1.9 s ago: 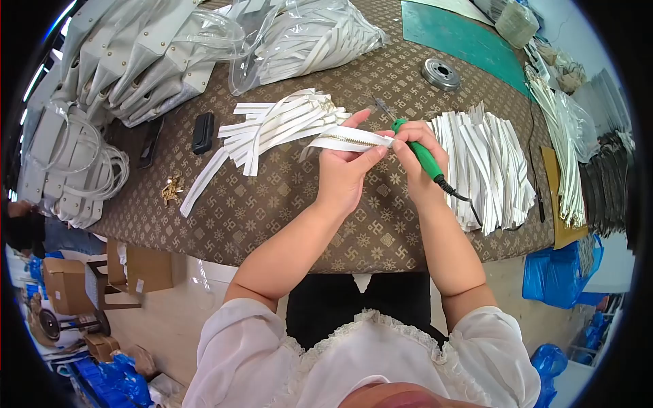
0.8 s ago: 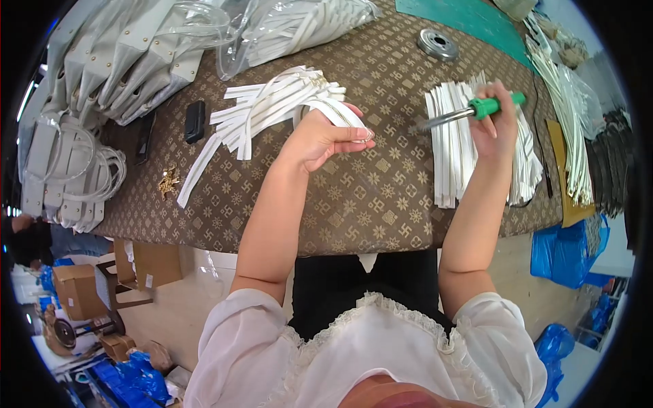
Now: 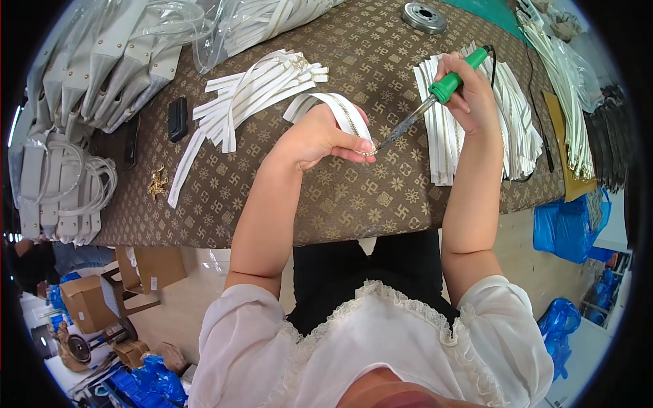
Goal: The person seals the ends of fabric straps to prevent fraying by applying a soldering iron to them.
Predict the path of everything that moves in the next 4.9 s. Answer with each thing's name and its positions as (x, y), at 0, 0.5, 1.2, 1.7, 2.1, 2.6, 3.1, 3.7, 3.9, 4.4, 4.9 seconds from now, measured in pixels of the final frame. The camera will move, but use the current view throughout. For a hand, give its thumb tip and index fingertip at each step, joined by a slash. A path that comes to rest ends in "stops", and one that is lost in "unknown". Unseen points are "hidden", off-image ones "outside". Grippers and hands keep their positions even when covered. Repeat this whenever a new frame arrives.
green-handled soldering iron: (437, 94) (466, 78) (449, 78) (451, 78) (449, 78) (451, 78) (447, 79) (477, 64) (486, 62) (493, 61) (484, 60)
white zipper strap: (326, 99) (296, 84) (280, 100) (279, 100) (278, 100) (276, 100) (281, 104) (223, 93) (248, 100) stops
white zipper strap: hidden hidden hidden hidden hidden hidden hidden hidden hidden (428, 133) (406, 129)
left hand: (373, 145)/(367, 123) (351, 105)/(339, 87) (345, 95)/(334, 92) (349, 97)/(337, 92) (347, 96)/(337, 92) (344, 93)/(335, 93) (345, 95)/(336, 97) (257, 55)/(258, 54) (346, 70)/(353, 69) (439, 99)/(416, 83) (417, 78)/(389, 63)
right hand: (449, 56)/(446, 71) (493, 52)/(483, 63) (489, 58)/(476, 64) (489, 57)/(478, 63) (490, 56)/(478, 65) (495, 59)/(483, 66) (484, 57)/(476, 66) (510, 64)/(498, 67) (522, 68)/(507, 68) (530, 71)/(513, 68) (523, 70)/(505, 66)

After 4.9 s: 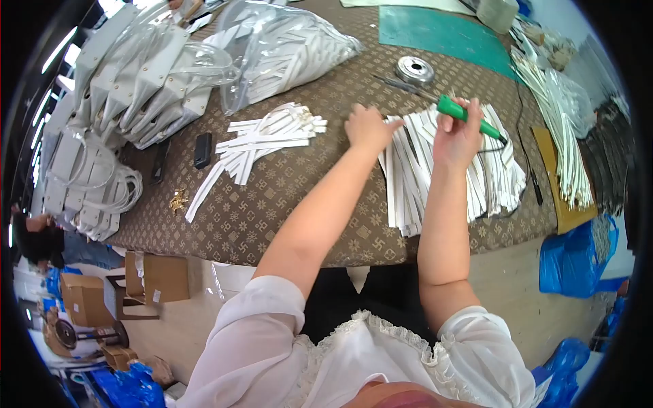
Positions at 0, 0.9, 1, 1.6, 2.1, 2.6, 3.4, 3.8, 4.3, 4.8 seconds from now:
green-handled soldering iron: (443, 104) (376, 126) (375, 127) (368, 131) (371, 132) (365, 133) (367, 131) (368, 130) (363, 137) (367, 137)
white zipper strap: (389, 173) (362, 179) (358, 178) (348, 179) (347, 186) (354, 180) (352, 181) (356, 180) stops
left hand: (398, 127)/(376, 115) (351, 145)/(349, 135) (348, 145)/(346, 139) (341, 144)/(339, 140) (344, 153)/(344, 149) (339, 144)/(340, 137) (336, 138)/(340, 134) (337, 140)/(341, 136) (338, 137)/(339, 135) (341, 139)/(333, 125)
right hand: (480, 106)/(463, 105) (361, 141)/(360, 131) (360, 142)/(360, 133) (355, 145)/(354, 136) (354, 148)/(354, 141) (348, 139)/(352, 137) stops

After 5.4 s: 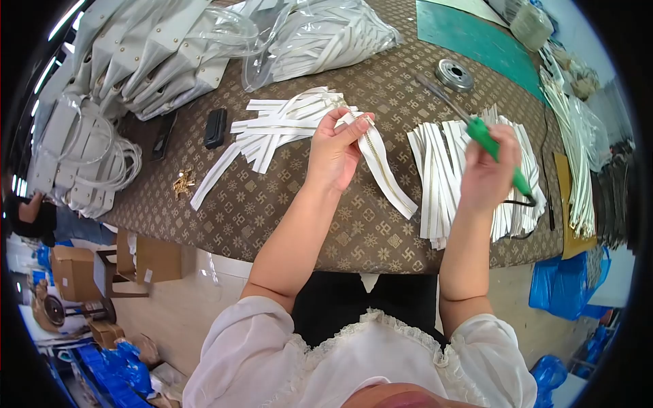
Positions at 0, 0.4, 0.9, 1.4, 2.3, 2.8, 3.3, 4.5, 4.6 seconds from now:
green-handled soldering iron: (475, 126) (469, 145) (465, 146) (461, 153) (457, 151) hidden hidden (455, 150) (453, 150)
right hand: (503, 140)/(489, 136) (514, 144)/(497, 147) (510, 146)/(491, 150) (505, 157)/(487, 161) (501, 153)/(482, 158) unknown

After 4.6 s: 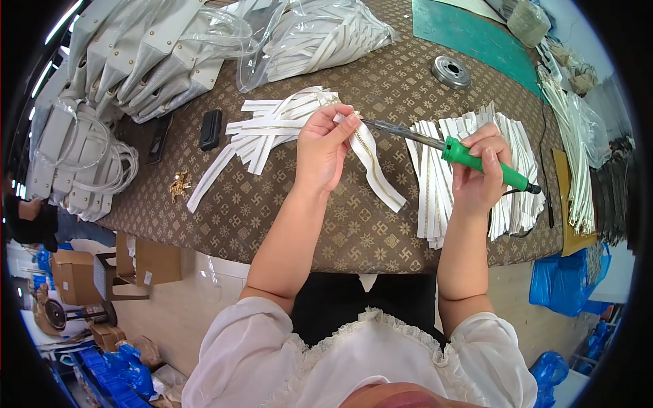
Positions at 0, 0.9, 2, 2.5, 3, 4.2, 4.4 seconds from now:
green-handled soldering iron: (449, 149) (426, 147) (423, 152) (426, 147) (429, 146) (424, 150) (427, 152)
white zipper strap: (372, 168) (390, 178) (380, 182) (379, 180) (386, 181) (373, 184) (376, 192)
left hand: (352, 118)/(348, 106) (405, 163)/(392, 130) (386, 148)/(392, 137) (385, 146)/(383, 135) (395, 141)/(391, 132) (390, 159)/(389, 153) (398, 167)/(398, 161)
right hand: (494, 150)/(477, 158) (406, 150)/(408, 146) (393, 155)/(403, 151) (399, 148)/(405, 146) (407, 143)/(413, 141) (409, 163)/(410, 156) (413, 164)/(416, 159)

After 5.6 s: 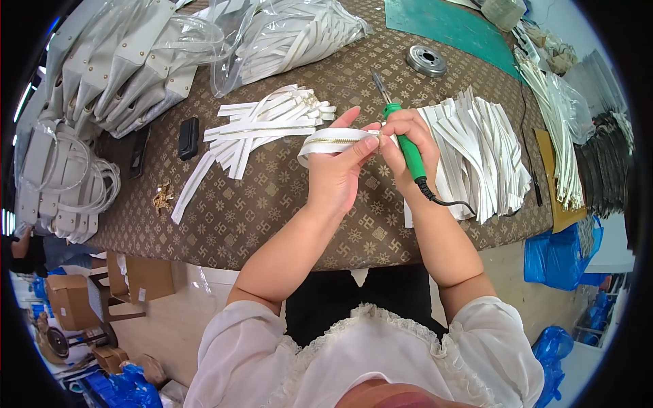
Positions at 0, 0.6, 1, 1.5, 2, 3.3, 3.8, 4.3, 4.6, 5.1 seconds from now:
green-handled soldering iron: (401, 135) (457, 106) (443, 139) (440, 142) (440, 142) (444, 124) stops
white zipper strap: (324, 141) (301, 119) (334, 133) (338, 136) (338, 137) hidden (298, 133) (300, 136) stops
left hand: (372, 137)/(357, 111) (340, 122)/(331, 112) (378, 175)/(373, 155) (382, 184)/(374, 160) (381, 187)/(374, 162) unknown
right hand: (379, 140)/(387, 134) (482, 106)/(472, 106) (461, 106)/(456, 116) (454, 110)/(452, 120) (454, 108)/(451, 120) (479, 104)/(470, 112) stops

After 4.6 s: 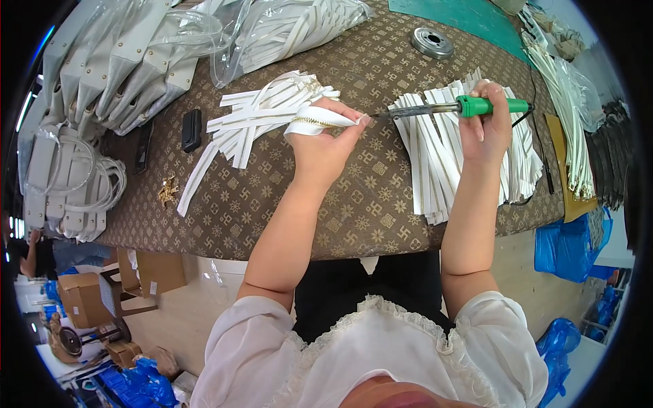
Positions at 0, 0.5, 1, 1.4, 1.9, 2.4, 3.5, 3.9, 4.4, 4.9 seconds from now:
green-handled soldering iron: (461, 106) (456, 107) (458, 107) (477, 95) (479, 93) (478, 104) (408, 113) (405, 111) (404, 104) (434, 103)
white zipper strap: (302, 119) (306, 123) (298, 116) (215, 103) (256, 119) stops
white zipper strap: hidden hidden hidden hidden (414, 159) (386, 162) (377, 177) (377, 172) (375, 173) (388, 168)
left hand: (366, 123)/(354, 120) (366, 121)/(355, 126) (356, 114)/(345, 114) (252, 81)/(235, 79) (417, 122)/(402, 116) (394, 128)/(392, 108) (375, 127)/(372, 124) (372, 126)/(370, 122) (376, 128)/(374, 123) (453, 296)/(454, 301)
right hand: (495, 88)/(486, 91) (492, 87)/(482, 94) (493, 86)/(484, 95) (507, 90)/(499, 95) (510, 90)/(501, 93) (471, 82)/(464, 74) (393, 123)/(393, 116) (386, 122)/(387, 114) (388, 120)/(388, 111) (412, 107)/(419, 104)

